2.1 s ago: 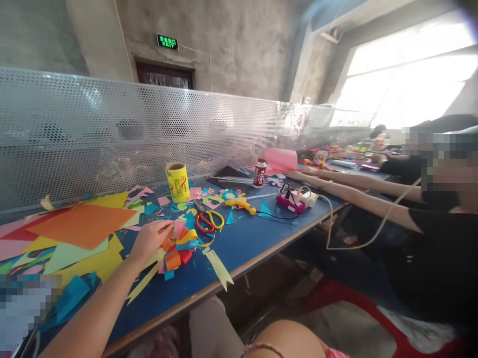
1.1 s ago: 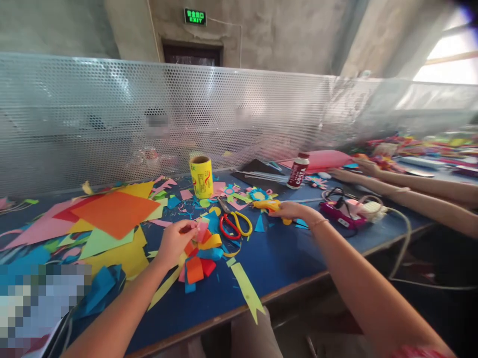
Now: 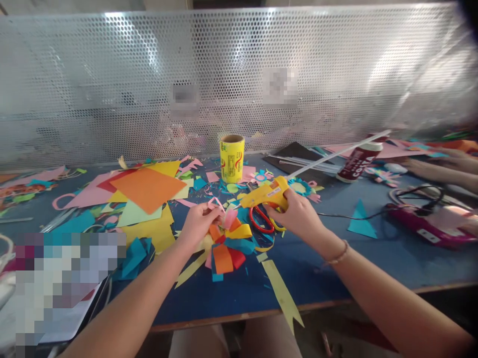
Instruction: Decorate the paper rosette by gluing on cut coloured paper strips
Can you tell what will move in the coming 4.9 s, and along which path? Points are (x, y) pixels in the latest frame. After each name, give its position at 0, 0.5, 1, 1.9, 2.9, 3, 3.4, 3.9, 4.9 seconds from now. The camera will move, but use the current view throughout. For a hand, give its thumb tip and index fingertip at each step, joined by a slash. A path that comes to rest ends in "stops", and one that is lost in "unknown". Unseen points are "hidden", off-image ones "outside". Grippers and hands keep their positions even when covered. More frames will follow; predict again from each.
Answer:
yellow hot glue gun: (269, 194) (268, 201) (270, 202) (267, 204) (268, 200) (268, 200) (280, 194) (298, 211) (298, 211)
narrow folded pink paper strip: (216, 204) (216, 202) (221, 204) (221, 203) (224, 205) (224, 205) (223, 203) (224, 212) (241, 217)
left hand: (224, 207)/(222, 214) (224, 206)/(219, 211) (226, 207)/(221, 213) (227, 207)/(222, 213) (229, 211)/(225, 217) (230, 210)/(225, 217) (226, 207)/(223, 212) (224, 215)/(227, 219) (222, 236)/(227, 240)
right hand: (264, 203)/(276, 200) (262, 210)/(274, 207) (265, 210)/(274, 203) (266, 210)/(273, 204) (270, 209)/(275, 203) (269, 209)/(275, 204) (276, 201)/(291, 203) (245, 211)/(234, 203) (253, 221)/(244, 224)

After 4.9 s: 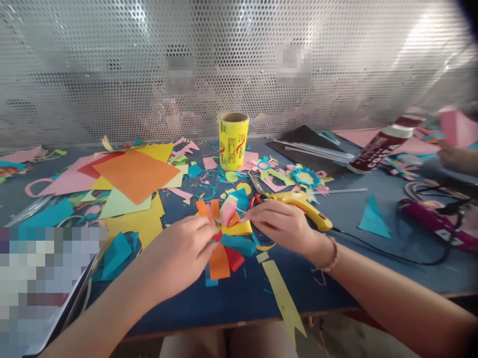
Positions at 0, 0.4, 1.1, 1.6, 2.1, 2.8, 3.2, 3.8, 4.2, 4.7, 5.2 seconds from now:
narrow folded pink paper strip: (240, 215) (236, 221) (238, 235) (241, 235) (245, 232) (235, 229) (235, 231) (238, 234) (239, 236) stops
left hand: (216, 238)/(222, 241) (218, 253)/(225, 249) (218, 257)/(229, 242) (221, 258)/(232, 239) (222, 257)/(232, 239) (219, 254)/(225, 231) (218, 246)/(222, 238) (219, 252)/(227, 236) (222, 255)/(228, 227) (223, 257)/(233, 240) (223, 259)/(233, 241)
right hand: (255, 221)/(244, 224) (250, 232)/(239, 230) (251, 236)/(241, 235) (256, 232)/(245, 237) (258, 228)/(247, 234) (248, 229)/(236, 232) (249, 229)/(237, 234) (250, 232)/(240, 238) (250, 233)/(243, 241) (252, 230)/(245, 240) (249, 233)/(242, 242)

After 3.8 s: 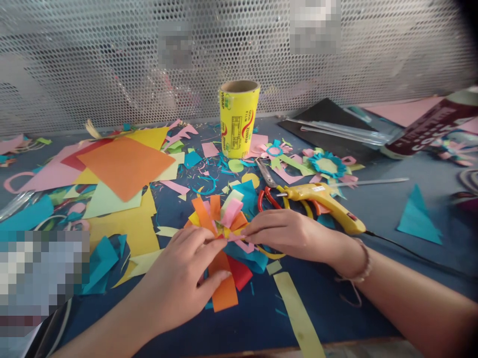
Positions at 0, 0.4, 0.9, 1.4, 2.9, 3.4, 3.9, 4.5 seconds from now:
multicoloured looped paper rosette: (224, 241) (224, 241) (224, 241) (224, 241) (224, 241) (224, 241) (222, 241) (197, 220)
left hand: (220, 264)/(230, 243) (223, 267)/(231, 233) (225, 269)/(237, 247) (224, 271)/(237, 248) (224, 269)/(232, 242) (225, 269)/(235, 242) (196, 238)/(221, 231) unknown
right hand: (259, 242)/(245, 248) (260, 243)/(250, 254) (262, 240)/(252, 251) (258, 244)/(249, 253) (262, 242)/(252, 252) (264, 243)/(247, 248) (257, 234)/(239, 231) (263, 211)/(251, 207)

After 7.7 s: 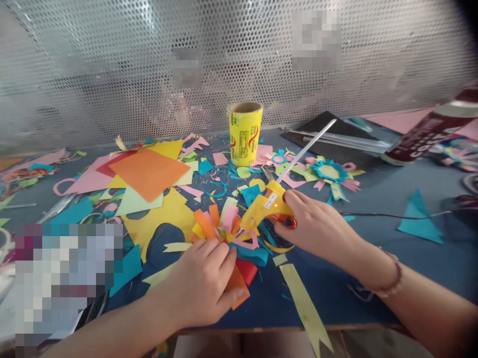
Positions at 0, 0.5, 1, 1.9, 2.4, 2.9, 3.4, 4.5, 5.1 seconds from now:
yellow hot glue gun: (266, 206) (266, 211) (265, 211) (265, 212) (273, 203) (273, 203) (270, 206) (277, 207) (281, 209)
right hand: (277, 215)/(280, 208) (278, 217)/(282, 213) (279, 216)/(282, 215) (281, 215)/(284, 214) (283, 210)/(292, 207) (284, 211)/(289, 206) (282, 214)/(288, 211) (290, 217)/(299, 209) (294, 219)/(301, 209)

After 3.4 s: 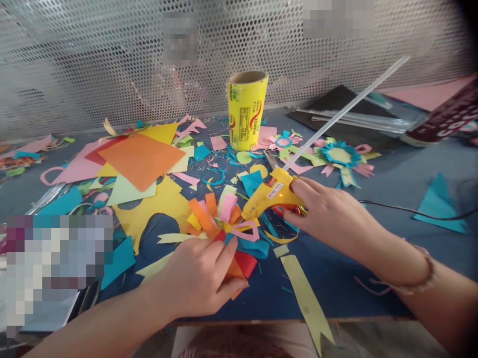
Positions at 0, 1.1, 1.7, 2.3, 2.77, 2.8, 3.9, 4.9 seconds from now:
yellow hot glue gun: (272, 194) (280, 194) (284, 196) (282, 195) (283, 194) (285, 195) (282, 200) (280, 201)
narrow folded pink paper strip: (247, 232) (247, 232) (247, 232) (247, 232) (247, 232) (247, 232) (238, 220) (236, 222)
left hand: (247, 282)/(236, 241) (246, 282)/(236, 241) (245, 281)/(236, 243) (244, 279)/(240, 241) (242, 249)/(237, 249) (246, 249)/(240, 248) (231, 222)/(233, 233) (230, 220)/(229, 232)
right hand: (286, 203)/(292, 200) (294, 205)/(305, 197) (299, 208)/(307, 197) (292, 206)/(300, 195) (295, 206)/(304, 198) (296, 206)/(304, 197) (292, 211)/(297, 203) (297, 213)/(298, 210)

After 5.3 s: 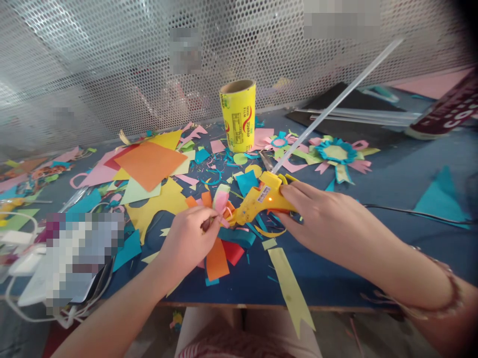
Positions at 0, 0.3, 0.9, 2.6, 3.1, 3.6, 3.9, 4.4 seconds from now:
yellow hot glue gun: (263, 197) (265, 196) (271, 191) (357, 137) (377, 157) stops
narrow folded pink paper strip: (226, 215) (227, 218) (234, 219) (236, 225) (230, 225) (228, 226) (229, 227) hidden
left hand: (219, 216)/(221, 226) (223, 219)/(224, 227) (232, 217)/(226, 239) (229, 228)/(234, 236) (206, 223)/(218, 228) (211, 224)/(222, 230) (212, 227)/(227, 231) (212, 226)/(223, 233)
right hand: (285, 208)/(287, 206) (287, 206)/(290, 204) (289, 203)/(295, 194) (379, 152)/(363, 144) (320, 159)/(302, 157) (236, 212)/(233, 220) (237, 217)/(234, 223) (233, 222)/(231, 224)

